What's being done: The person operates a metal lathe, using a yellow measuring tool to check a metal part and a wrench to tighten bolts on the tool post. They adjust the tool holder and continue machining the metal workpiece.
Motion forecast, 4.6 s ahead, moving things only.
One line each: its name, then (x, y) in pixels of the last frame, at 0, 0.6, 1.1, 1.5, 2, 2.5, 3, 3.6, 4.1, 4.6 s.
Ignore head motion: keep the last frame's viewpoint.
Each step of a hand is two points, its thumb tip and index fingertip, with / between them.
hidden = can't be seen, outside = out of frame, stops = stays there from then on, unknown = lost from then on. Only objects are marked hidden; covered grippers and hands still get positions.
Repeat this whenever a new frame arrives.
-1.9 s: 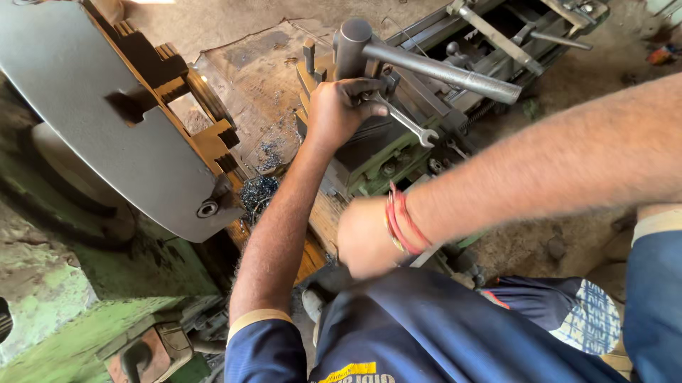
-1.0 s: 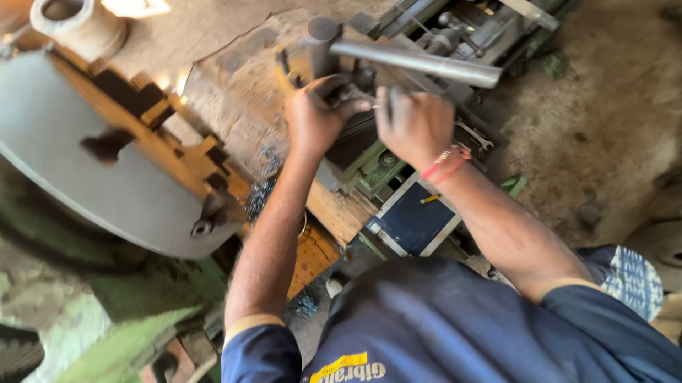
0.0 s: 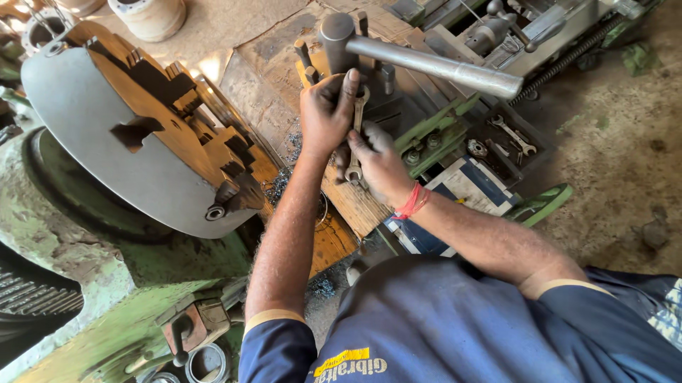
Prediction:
open-ended steel wrench: (357, 133) (455, 164) (398, 137) (384, 108) (355, 197) (372, 206) (386, 207) (477, 200) (520, 167) (503, 159)
short lathe cutting tool: hidden hidden hidden hidden (310, 169) (307, 198) (372, 179) (429, 190) (515, 144) (500, 139)
left hand: (358, 74)/(360, 84) (367, 90)/(357, 79) (360, 99)/(336, 93) (346, 167)/(347, 163) (328, 177)/(338, 171) (339, 218)/(345, 212) (368, 216)/(371, 207) (387, 232)/(390, 226) (388, 242)/(392, 240) (391, 240)/(390, 240)
right hand: (353, 133)/(350, 140) (451, 166)/(450, 175) (389, 137)/(395, 129) (367, 121)/(385, 127) (354, 205)/(356, 180) (365, 222)/(373, 221) (379, 229)/(385, 213) (451, 210)/(468, 222) (507, 173)/(518, 176) (502, 166)/(504, 158)

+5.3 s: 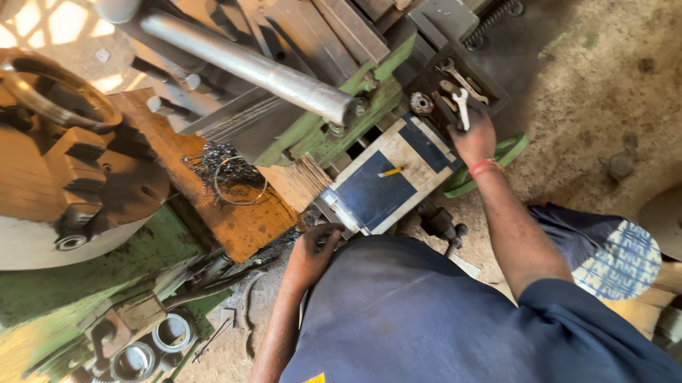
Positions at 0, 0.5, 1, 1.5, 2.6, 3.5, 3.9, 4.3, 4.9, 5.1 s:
open-ended steel wrench: (464, 112) (467, 98) (443, 109) (411, 21) (389, 128) (318, 79) (322, 74) (342, 111) (179, 117) (188, 115)
long steel tool holder bar: hidden hidden hidden hidden (322, 157) (262, 107) (258, 109) (256, 111) (240, 121) (234, 120)
square-head clamping bolt: (162, 105) (162, 105) (162, 105) (162, 105) (162, 105) (162, 105) (162, 105) (162, 105) (169, 126) (180, 128)
left hand: (337, 234)/(339, 228) (336, 237)/(336, 231) (342, 229)/(342, 224) (331, 229)/(332, 223) (265, 178)/(256, 144) (228, 139)/(212, 122) (223, 141)/(208, 128) (229, 139)/(211, 127) (224, 139)/(207, 129) (219, 140)/(203, 126)
right hand: (448, 127)/(458, 121) (466, 119)/(480, 115) (421, 119)/(436, 124) (391, 53)/(402, 20) (388, 135)/(387, 153) (296, 97)/(306, 76) (299, 97)/(314, 76) (296, 103)/(317, 101) (184, 111)/(175, 106) (194, 120)/(174, 98)

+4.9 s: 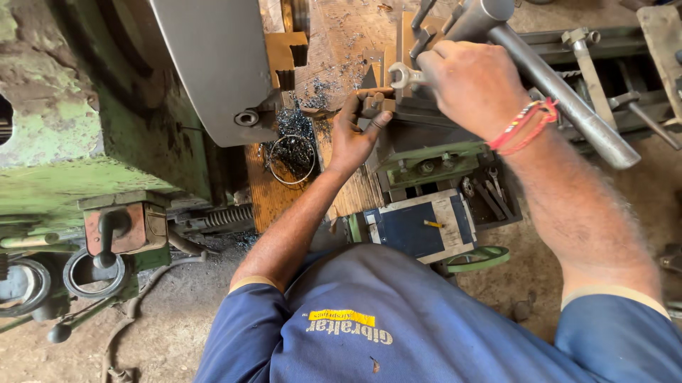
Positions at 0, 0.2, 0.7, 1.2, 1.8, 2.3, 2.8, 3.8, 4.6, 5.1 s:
open-ended steel wrench: (420, 79) (427, 82) (424, 71) (423, 81) (431, 75) (426, 77) (437, 84) (468, 91) (473, 94) (516, 119)
long steel tool holder bar: (418, 110) (418, 106) (422, 108) (422, 107) (422, 102) (424, 109) (426, 108) (432, 118) (433, 118) (442, 119)
square-head clamping bolt: (399, 78) (402, 85) (401, 70) (397, 85) (403, 79) (400, 79) (409, 90) (439, 84) stops
left hand: (390, 113)/(376, 96) (389, 111)/(379, 92) (391, 113)/(381, 90) (393, 112)/(381, 94) (395, 108)/(384, 88) (397, 113)/(383, 91) (400, 114)/(388, 92) (403, 119)/(397, 99) stops
right hand: (429, 78)/(433, 71) (428, 88)/(433, 64) (428, 80)/(448, 70) (428, 78)/(440, 69) (437, 79)/(449, 67) (446, 76)/(450, 71) (445, 91)/(447, 69) (464, 88)/(484, 77) (469, 98)/(485, 89) (488, 110)/(513, 107)

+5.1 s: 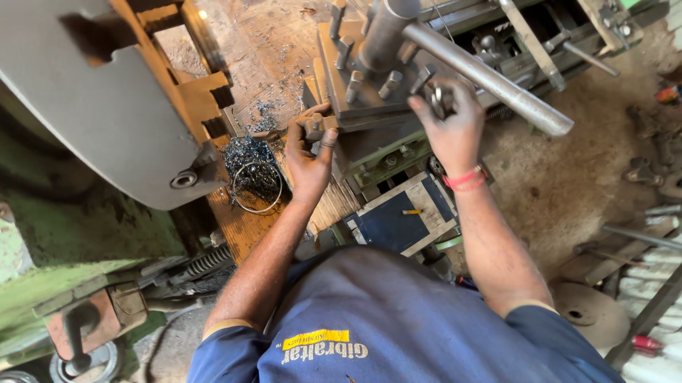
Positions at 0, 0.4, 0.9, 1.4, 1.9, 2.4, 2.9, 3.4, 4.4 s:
open-ended steel wrench: (438, 101) (449, 87) (438, 116) (428, 118) (417, 108) hidden hidden hidden (420, 108)
long steel tool holder bar: (368, 118) (369, 118) (370, 119) (373, 114) (372, 106) (381, 106) (386, 105) (387, 109) (370, 106)
left hand: (334, 129)/(321, 111) (334, 129)/(322, 110) (338, 126)/(326, 107) (339, 117)/(325, 102) (396, 71)/(390, 49) (406, 60)/(385, 57) (384, 69)/(354, 67) (413, 79)/(401, 54) (438, 52)/(437, 47)
right hand: (409, 99)/(432, 90) (422, 84)/(433, 68) (413, 117)/(417, 101) (406, 118)/(409, 109) (398, 113)/(409, 95) (407, 111)/(419, 90) (409, 109)/(421, 86) (407, 112)/(422, 90) (404, 107)/(410, 95)

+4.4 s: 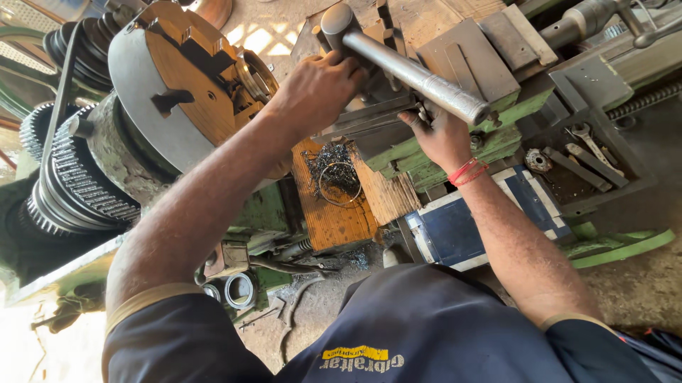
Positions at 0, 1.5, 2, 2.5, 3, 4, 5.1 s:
long steel tool holder bar: (364, 120) (367, 123) (366, 124) (368, 126) (370, 132) (377, 129) (378, 128)
left hand: (363, 70)/(369, 64) (340, 90)/(316, 92) (349, 88)/(314, 106) (356, 157)/(328, 129) (355, 141)/(340, 117) (355, 139)/(354, 131) (361, 141)/(357, 130)
right hand: (398, 115)/(414, 102) (398, 111)/(407, 97) (398, 112)/(405, 97) (401, 113)/(414, 110) (395, 120)/(405, 116) (408, 117)/(418, 117) (408, 116)/(416, 113)

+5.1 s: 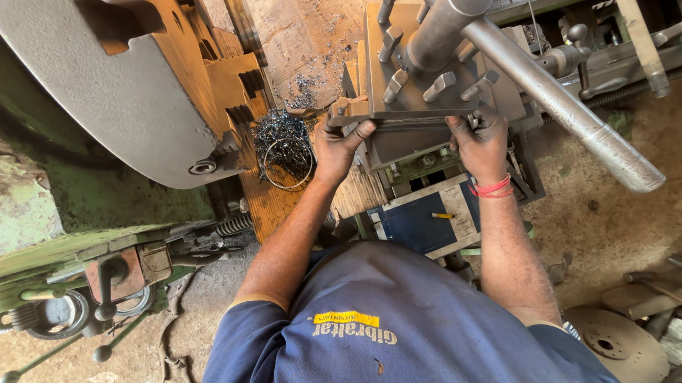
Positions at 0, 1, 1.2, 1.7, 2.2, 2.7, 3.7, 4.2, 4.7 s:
open-ended steel wrench: (474, 120) (472, 123) (472, 121) (475, 116) (468, 112) (463, 108) (469, 109) stops
left hand: (372, 125)/(363, 109) (372, 128)/(362, 108) (370, 126)/(360, 108) (353, 124)/(319, 86) (395, 90)/(417, 53) (442, 43)/(428, 61) (409, 90)/(404, 53) (404, 84)/(359, 70) (410, 94)/(402, 61)
right hand: (447, 114)/(450, 111) (446, 114)/(448, 119) (447, 116)/(450, 116) (450, 112)/(452, 100) (446, 112)/(450, 109) (445, 109)/(452, 92) (447, 111)/(454, 95) (445, 109)/(457, 97) (447, 112)/(460, 92)

